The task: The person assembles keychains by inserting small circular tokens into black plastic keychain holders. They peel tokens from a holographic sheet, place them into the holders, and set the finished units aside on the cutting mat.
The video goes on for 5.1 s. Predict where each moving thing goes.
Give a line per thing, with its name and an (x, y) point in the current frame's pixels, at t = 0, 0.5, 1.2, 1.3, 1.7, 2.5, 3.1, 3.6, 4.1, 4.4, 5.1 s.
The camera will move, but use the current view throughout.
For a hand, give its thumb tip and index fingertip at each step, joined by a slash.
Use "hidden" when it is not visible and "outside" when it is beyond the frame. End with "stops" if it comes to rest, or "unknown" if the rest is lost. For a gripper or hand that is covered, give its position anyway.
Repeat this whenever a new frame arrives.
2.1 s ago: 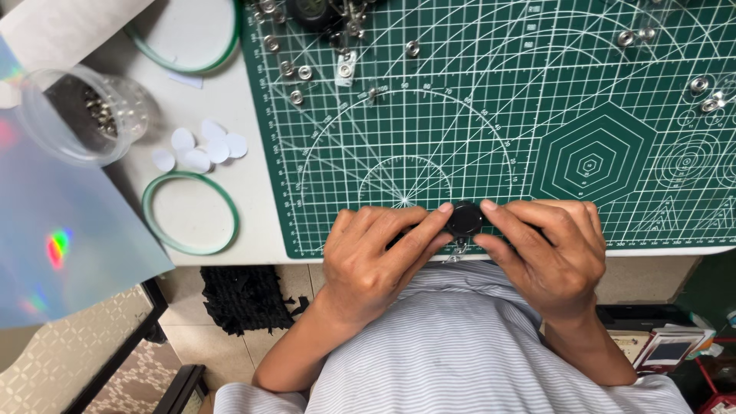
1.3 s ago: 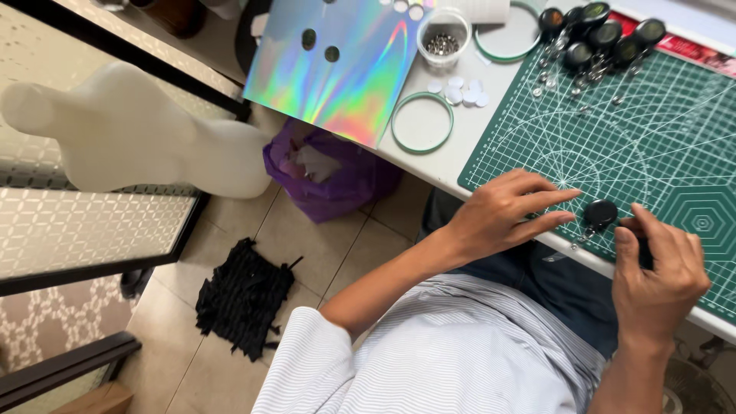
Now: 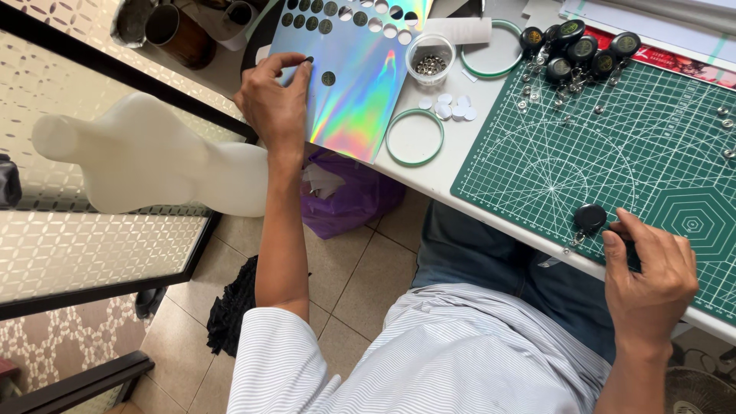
dark round token with gold print: (308, 61) (387, 93) (610, 268) (607, 270) (612, 279) (601, 276) (602, 277) (603, 280) (612, 280) (612, 282) (599, 278)
left hand: (310, 65)/(301, 61) (380, 101)/(385, 90) (595, 261)/(615, 230) (595, 265)/(612, 236) (584, 248)/(596, 246) (585, 274)/(595, 261) (587, 277)/(596, 265) (587, 273)/(601, 265) (595, 285)/(604, 271) (592, 287)/(603, 272) (582, 285)/(584, 269)
right hand: (605, 234)/(622, 226) (629, 232)/(637, 224) (588, 285)/(625, 261) (584, 284)/(617, 262) (592, 292)/(617, 266) (594, 292)/(620, 258) (603, 288)/(630, 254) (601, 286)/(627, 249) (607, 284)/(638, 248) (611, 287)/(640, 245) (588, 290)/(621, 255)

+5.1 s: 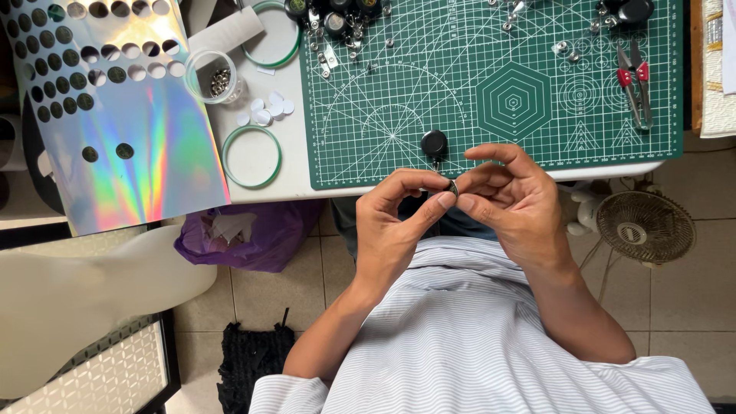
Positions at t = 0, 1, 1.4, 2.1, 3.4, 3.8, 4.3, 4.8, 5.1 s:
left hand: (450, 200)/(445, 186) (449, 208)/(449, 191) (447, 206)/(445, 190) (450, 211)/(450, 196) (452, 218)/(453, 202) stops
right hand: (464, 199)/(472, 154) (468, 197)/(484, 149) (462, 199)/(463, 182) (468, 205)/(464, 191) stops

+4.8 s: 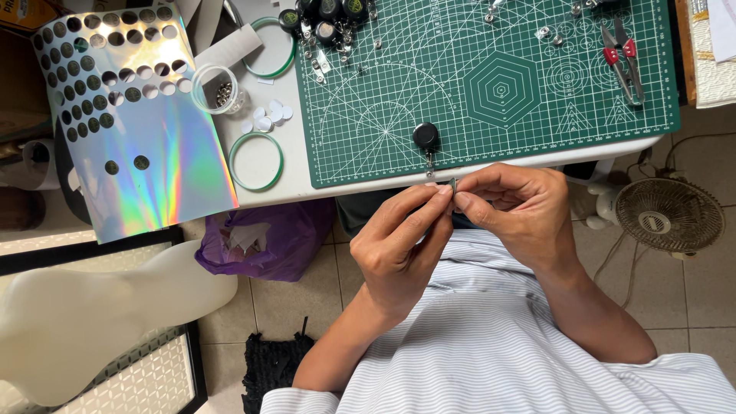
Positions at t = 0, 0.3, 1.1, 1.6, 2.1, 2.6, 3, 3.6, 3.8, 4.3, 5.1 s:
dark round token with gold print: (453, 186) (451, 185) (449, 184) (451, 184) (450, 184) (450, 180) (448, 182) (454, 187) (454, 190) (443, 195) (346, 186)
left hand: (450, 208)/(447, 188) (451, 207)/(448, 189) (448, 208)/(448, 188) (449, 209)/(449, 189) (449, 209)/(449, 189) (452, 209)/(452, 187) (452, 209)/(451, 188) (452, 212)/(452, 190) (452, 210)/(450, 190) (437, 198)/(439, 188) (328, 189)/(346, 187)
right hand: (461, 198)/(461, 186) (458, 196)/(458, 184) (457, 198)/(456, 184) (458, 196)/(457, 184) (456, 198)/(456, 186) (456, 194)/(456, 182) (454, 195)/(453, 185) (458, 200)/(456, 190) (458, 200)/(456, 192) (456, 201)/(452, 192) (334, 106)/(334, 97)

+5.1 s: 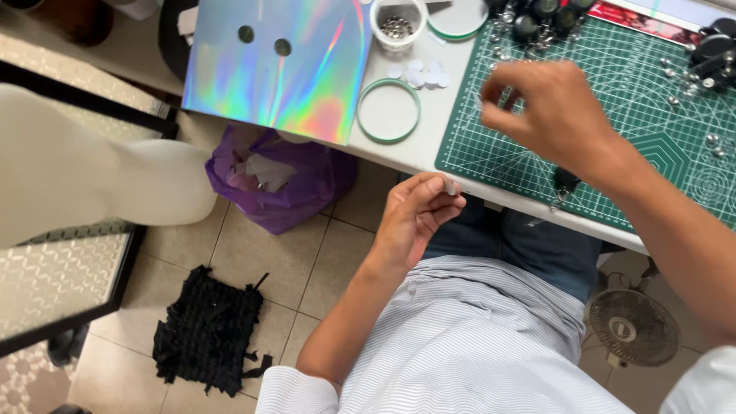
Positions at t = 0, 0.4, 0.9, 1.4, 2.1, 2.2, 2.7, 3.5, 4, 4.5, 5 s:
dark round token with gold print: (452, 186) (422, 177) (448, 183) (475, 196) (524, 229) (528, 230) (541, 242) (574, 215) (566, 217) (560, 220) (552, 222)
left hand: (434, 181)/(449, 187) (418, 173)/(453, 222) (445, 170)/(481, 247) (477, 184)/(489, 268) (523, 218)/(524, 295) (524, 218)/(525, 295) (530, 225)/(527, 296) (546, 239)/(541, 228) (542, 205)/(547, 182) (544, 219)/(547, 184) (544, 224)/(550, 193)
right hand: (485, 107)/(488, 99) (454, 75)/(457, 65) (430, 69)/(411, 64) (545, 189)/(534, 176) (546, 242)/(546, 228) (547, 241)/(549, 228) (552, 248)/(558, 235) (590, 218)/(590, 213) (580, 218)/(581, 216) (570, 221)/(575, 219) (564, 226)/(568, 218)

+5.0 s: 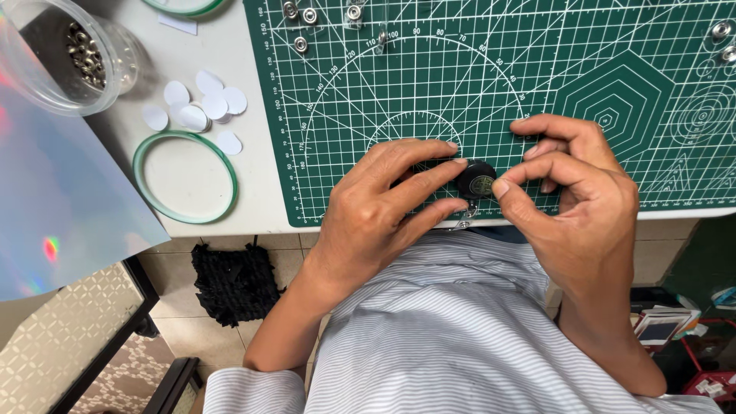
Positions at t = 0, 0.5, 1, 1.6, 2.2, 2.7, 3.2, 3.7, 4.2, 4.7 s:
left hand: (464, 209)/(464, 164) (466, 207)/(468, 168) (466, 204)/(466, 169) (467, 205)/(467, 170) (466, 206)/(466, 182) (462, 209)/(466, 192) stops

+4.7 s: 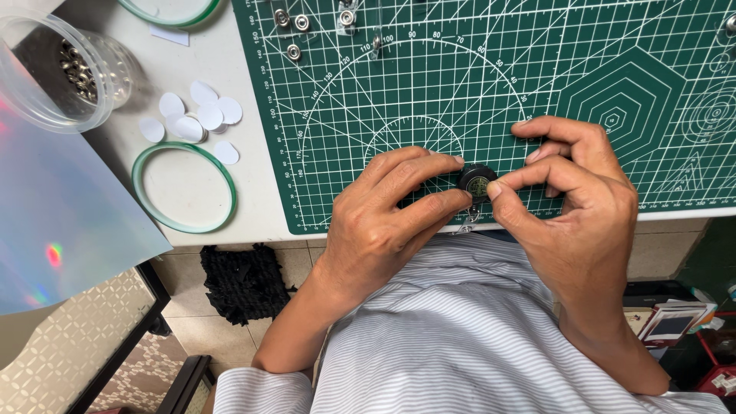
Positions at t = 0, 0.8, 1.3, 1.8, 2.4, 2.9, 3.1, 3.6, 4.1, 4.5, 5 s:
black round keychain holder with clip: (477, 183) (480, 181) (480, 181) (480, 182) (482, 182) (481, 181) (479, 179) (475, 178) (474, 167) (473, 151) (473, 142)
dark round token with gold print: (477, 186) (480, 185) (480, 186) (481, 186) (481, 185) (481, 185) (478, 183) (475, 182) (474, 167) (473, 153) (473, 143)
left hand: (462, 211)/(469, 195) (460, 212)/(475, 191) (459, 211)/(473, 193) (457, 210)/(473, 192) (457, 208)/(474, 191) (456, 209)/(473, 191) (455, 207)/(472, 189) (457, 202)/(463, 178) (453, 186)/(461, 163) (460, 173)/(461, 149) (444, 162)/(465, 138)
right hand: (490, 189)/(498, 180) (491, 188)/(500, 179) (489, 187)/(500, 180) (496, 186)/(503, 179) (484, 197)/(499, 163) (492, 183)/(499, 161) (489, 173)/(501, 164) (480, 183)/(491, 162) (489, 169)/(492, 139) (481, 162)/(489, 132) (483, 150)/(482, 137)

